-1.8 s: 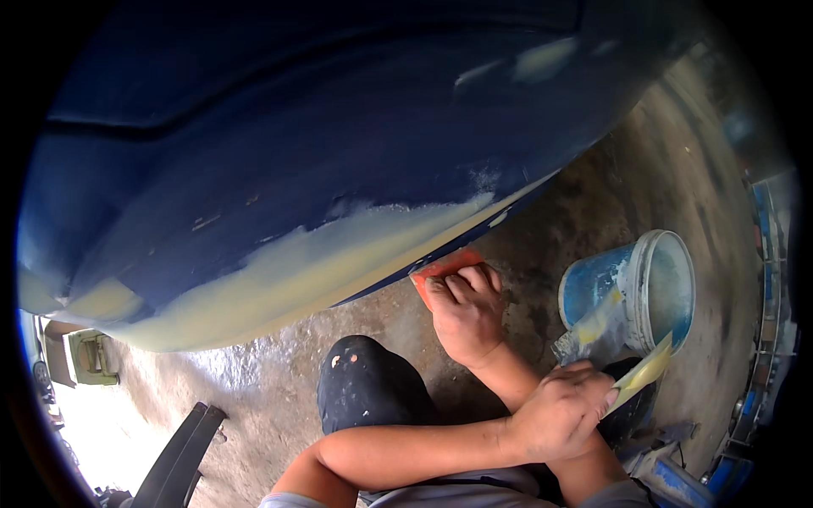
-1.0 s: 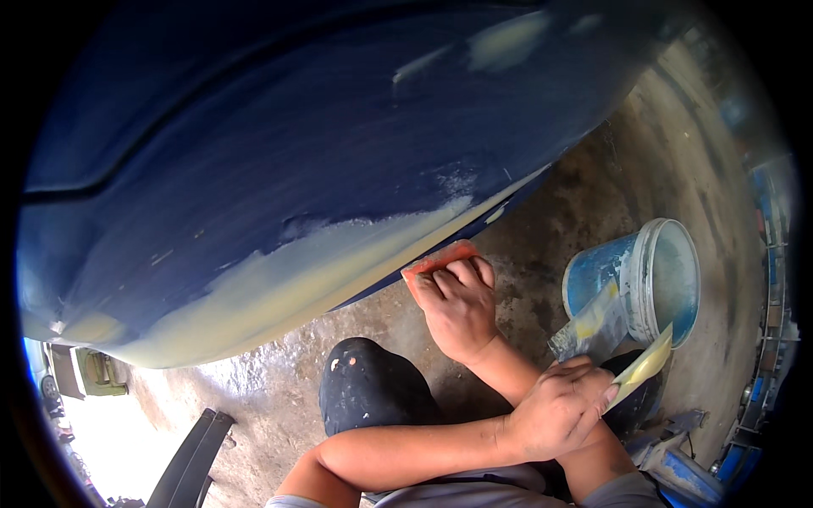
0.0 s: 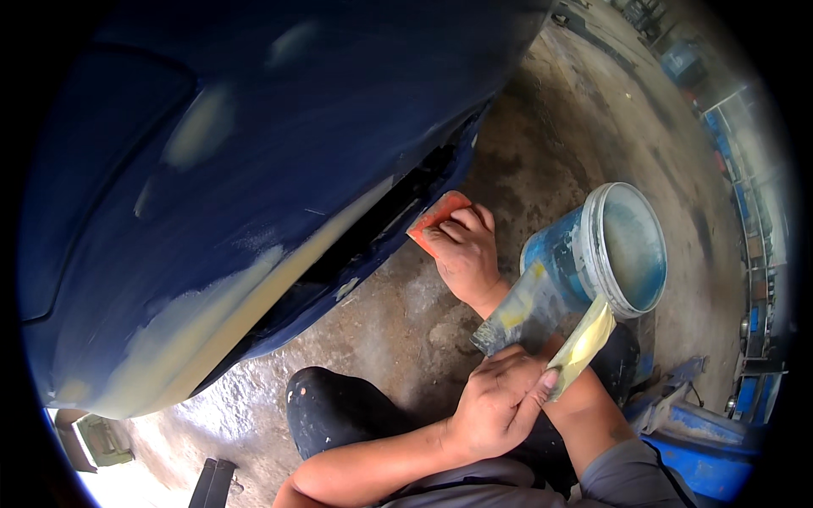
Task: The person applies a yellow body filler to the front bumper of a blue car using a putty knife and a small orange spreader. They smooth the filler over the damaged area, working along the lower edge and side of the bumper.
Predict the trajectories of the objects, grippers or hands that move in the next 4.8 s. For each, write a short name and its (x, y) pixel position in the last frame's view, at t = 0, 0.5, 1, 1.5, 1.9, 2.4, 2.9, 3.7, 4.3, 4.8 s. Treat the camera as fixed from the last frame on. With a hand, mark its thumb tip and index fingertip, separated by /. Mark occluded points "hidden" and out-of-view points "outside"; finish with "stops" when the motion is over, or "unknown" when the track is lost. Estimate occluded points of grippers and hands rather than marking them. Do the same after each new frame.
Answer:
small orange plastic spreader: (438, 220) (439, 220) (470, 248) (574, 307) (569, 320) (501, 186) (482, 140) (481, 142) (475, 150) (476, 158)
pair of metal putty knives with yellow filler: (554, 333) (555, 331) (528, 319) (487, 345) (512, 339) (378, 418) (405, 455) (416, 454) (425, 459) (426, 461)
left hand: (554, 374)/(549, 377) (554, 372)/(548, 379) (531, 362)/(527, 372) (495, 381)/(489, 399) (525, 380)/(521, 398) (377, 451)/(379, 461) (423, 489)/(410, 480) (437, 490)/(424, 483) (444, 492)/(437, 489) (446, 496)/(437, 488)
right hand: (437, 241)/(428, 232) (439, 242)/(431, 237) (475, 256)/(472, 246) (575, 348)/(578, 337) (574, 351)/(571, 342) (496, 189)/(491, 182) (480, 157)/(475, 155) (487, 147)/(480, 139) (484, 148)/(473, 145) (486, 131)/(477, 131)

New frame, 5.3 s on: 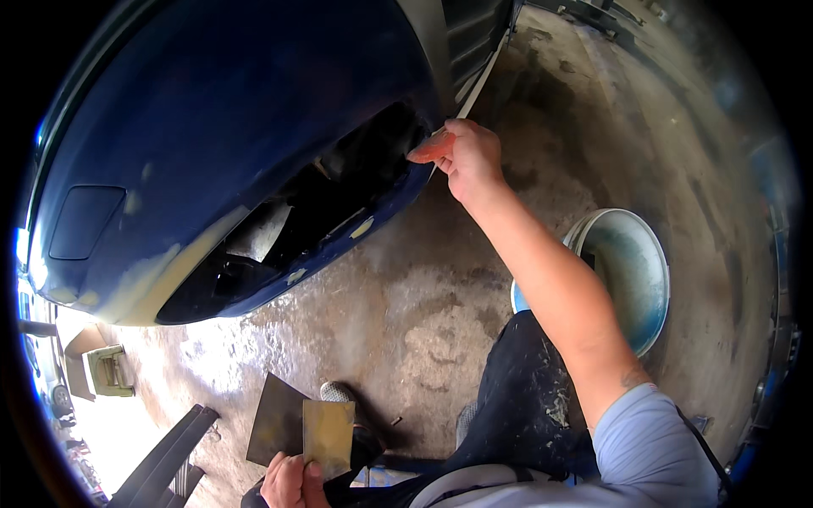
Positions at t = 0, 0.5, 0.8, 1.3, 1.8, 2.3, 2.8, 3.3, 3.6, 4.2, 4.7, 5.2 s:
small orange plastic spreader: (433, 147) (440, 143) (471, 148) (447, 140) (459, 152) (459, 150) (453, 159) (457, 155) (457, 144) (462, 137) (461, 131) (460, 138)
pair of metal putty knives with yellow filler: (305, 432) (307, 432) (307, 436) (307, 438) (311, 437) (309, 442) (309, 442) (307, 445) (305, 445) (307, 446) (308, 451) (301, 449)
left hand: (313, 469)/(310, 462) (316, 470)/(313, 464) (315, 473)/(314, 467) (317, 478)/(315, 468) (319, 480)/(314, 466) (318, 483)/(316, 473) (320, 483)/(319, 476) (321, 485)/(320, 479) (320, 487)/(320, 480) (328, 487)/(321, 485) (333, 489)/(322, 489) (320, 491)/(317, 484)
right hand: (444, 124)/(441, 127) (453, 123)/(446, 122) (463, 149)/(459, 147) (443, 154)/(440, 148) (459, 163)/(456, 152) (455, 153)/(455, 142) (454, 165)/(450, 155) (449, 160)/(457, 153) (456, 150)/(456, 140) (457, 149)/(452, 140) (449, 148)/(446, 144) (450, 154)/(448, 149)

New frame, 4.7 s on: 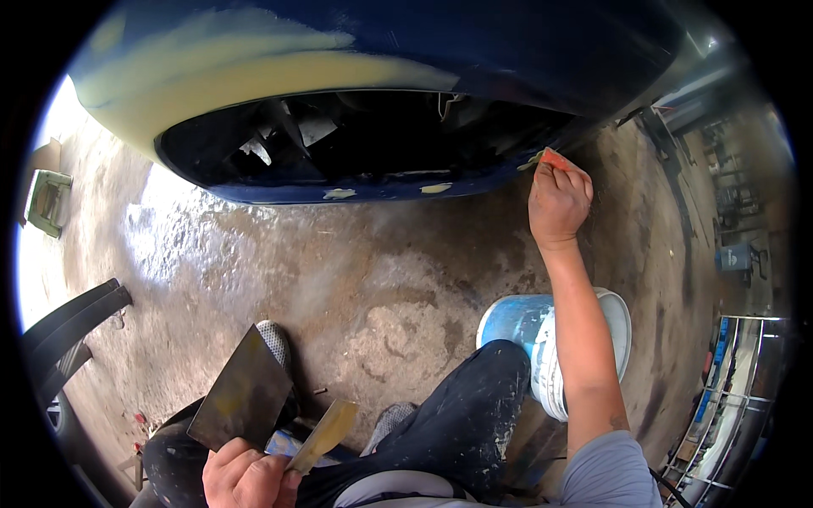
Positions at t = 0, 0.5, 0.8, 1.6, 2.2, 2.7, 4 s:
small orange plastic spreader: (560, 164) (549, 167) (536, 167) (401, 441) (551, 177) (540, 165) (415, 420)
pair of metal putty knives with yellow filler: (273, 411) (271, 409) (270, 409) (299, 414) (268, 400) (273, 403) (302, 422)
left hand: (296, 471)/(281, 467) (285, 473)/(285, 463) (282, 475)/(284, 463) (269, 441)/(275, 447) (237, 445)/(241, 428) (243, 446)/(234, 424) (269, 446)/(275, 442)
right hand: (541, 169)/(541, 164) (533, 174)/(533, 169) (526, 180)/(524, 170) (421, 449)/(400, 407) (536, 183)/(538, 180) (523, 171)/(524, 173) (425, 425)/(426, 380)

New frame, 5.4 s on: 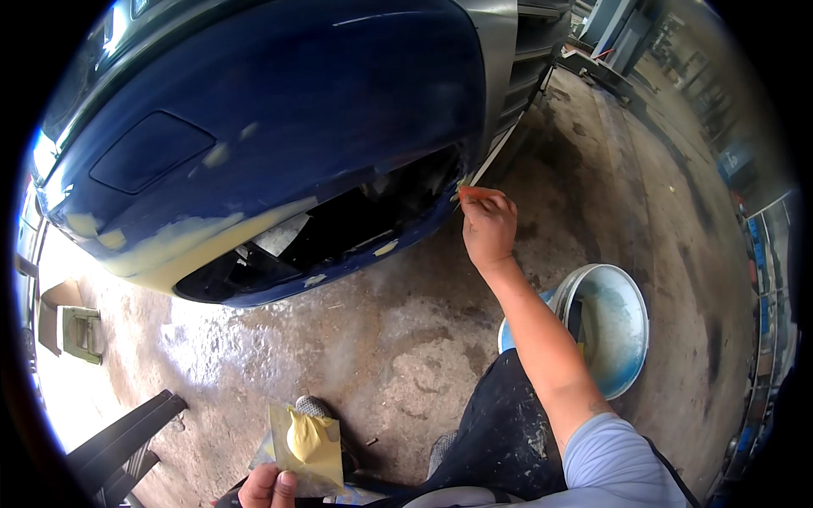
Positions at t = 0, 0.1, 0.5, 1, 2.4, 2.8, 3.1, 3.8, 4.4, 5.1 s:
small orange plastic spreader: (478, 196) (466, 207) (484, 192) (464, 207) (478, 200) (454, 231) (408, 336) (434, 423) (363, 469) (243, 281)
pair of metal putty knives with yellow filler: (301, 448) (301, 449) (301, 451) (302, 451) (301, 455) (297, 457) (295, 436) (356, 422) (301, 475) (222, 471)
left hand: (283, 474)/(291, 471) (283, 475)/(290, 472) (283, 477)/(292, 477) (283, 477)/(291, 474) (287, 485)/(291, 480) (286, 484)/(288, 483) (284, 461)/(288, 463) (332, 443)/(341, 441) (325, 504)/(325, 505) (222, 491)/(230, 486)
right hand: (466, 208)/(462, 202) (459, 216)/(454, 210) (473, 202)/(468, 193) (460, 215)/(457, 211) (474, 210)/(472, 206) (451, 239)/(449, 234) (418, 326)/(414, 306) (443, 413)/(433, 389) (389, 480)/(370, 487) (270, 283)/(239, 274)

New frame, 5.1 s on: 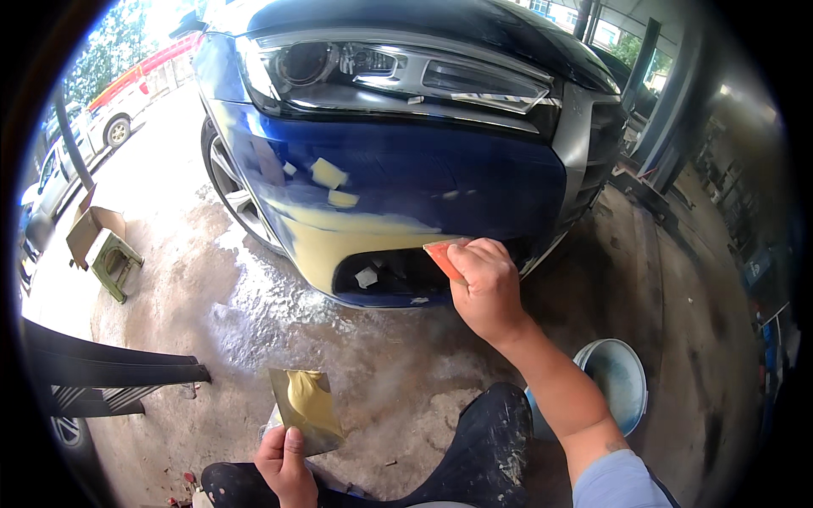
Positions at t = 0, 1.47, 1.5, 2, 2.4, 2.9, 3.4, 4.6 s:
small orange plastic spreader: (446, 259) (321, 203) (328, 203) (299, 189) (321, 203) (304, 205) (344, 196) (227, 322)
pair of metal putty knives with yellow filler: (304, 410) (259, 334) (258, 336) (267, 340) (268, 338) (266, 346) (269, 346) (232, 292)
left hand: (294, 428)/(301, 428) (250, 338)/(253, 344) (247, 339)/(253, 344) (255, 341)/(257, 348) (255, 339)/(259, 347) (253, 346)/(256, 354) (256, 346)/(258, 355) (207, 307)/(205, 316)
right hand: (459, 265)/(450, 253) (325, 215)/(317, 193) (331, 215)/(323, 193) (294, 200)/(296, 191) (322, 217)/(316, 193) (299, 214)/(302, 206) (347, 210)/(339, 189) (216, 336)/(216, 321)

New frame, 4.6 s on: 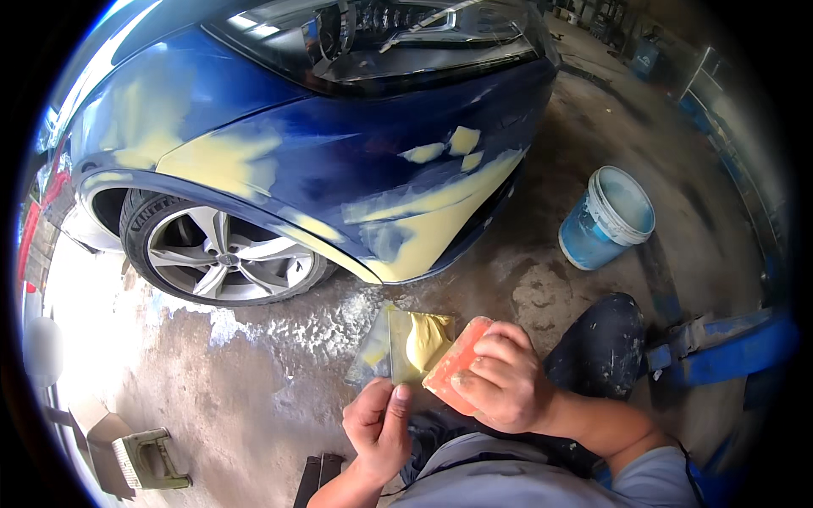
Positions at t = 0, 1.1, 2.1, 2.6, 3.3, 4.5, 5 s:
small orange plastic spreader: (462, 364) (373, 239) (395, 214) (414, 209) (411, 223) (544, 311) (503, 361)
pair of metal putty knives with yellow filler: (406, 347) (342, 376) (351, 373) (362, 376) (374, 383) (483, 356) (455, 353)
left hand: (402, 387)/(403, 398) (336, 397)/(344, 394) (343, 393)/(353, 391) (351, 395)/(361, 394) (367, 402)/(376, 400) (472, 376)/(475, 371) (476, 381)/(478, 379)
right hand: (461, 389)/(456, 377) (357, 236)/(365, 237) (387, 219)/(390, 222) (418, 219)/(407, 205) (407, 222)/(411, 223) (543, 323)/(525, 312) (510, 365)/(502, 360)

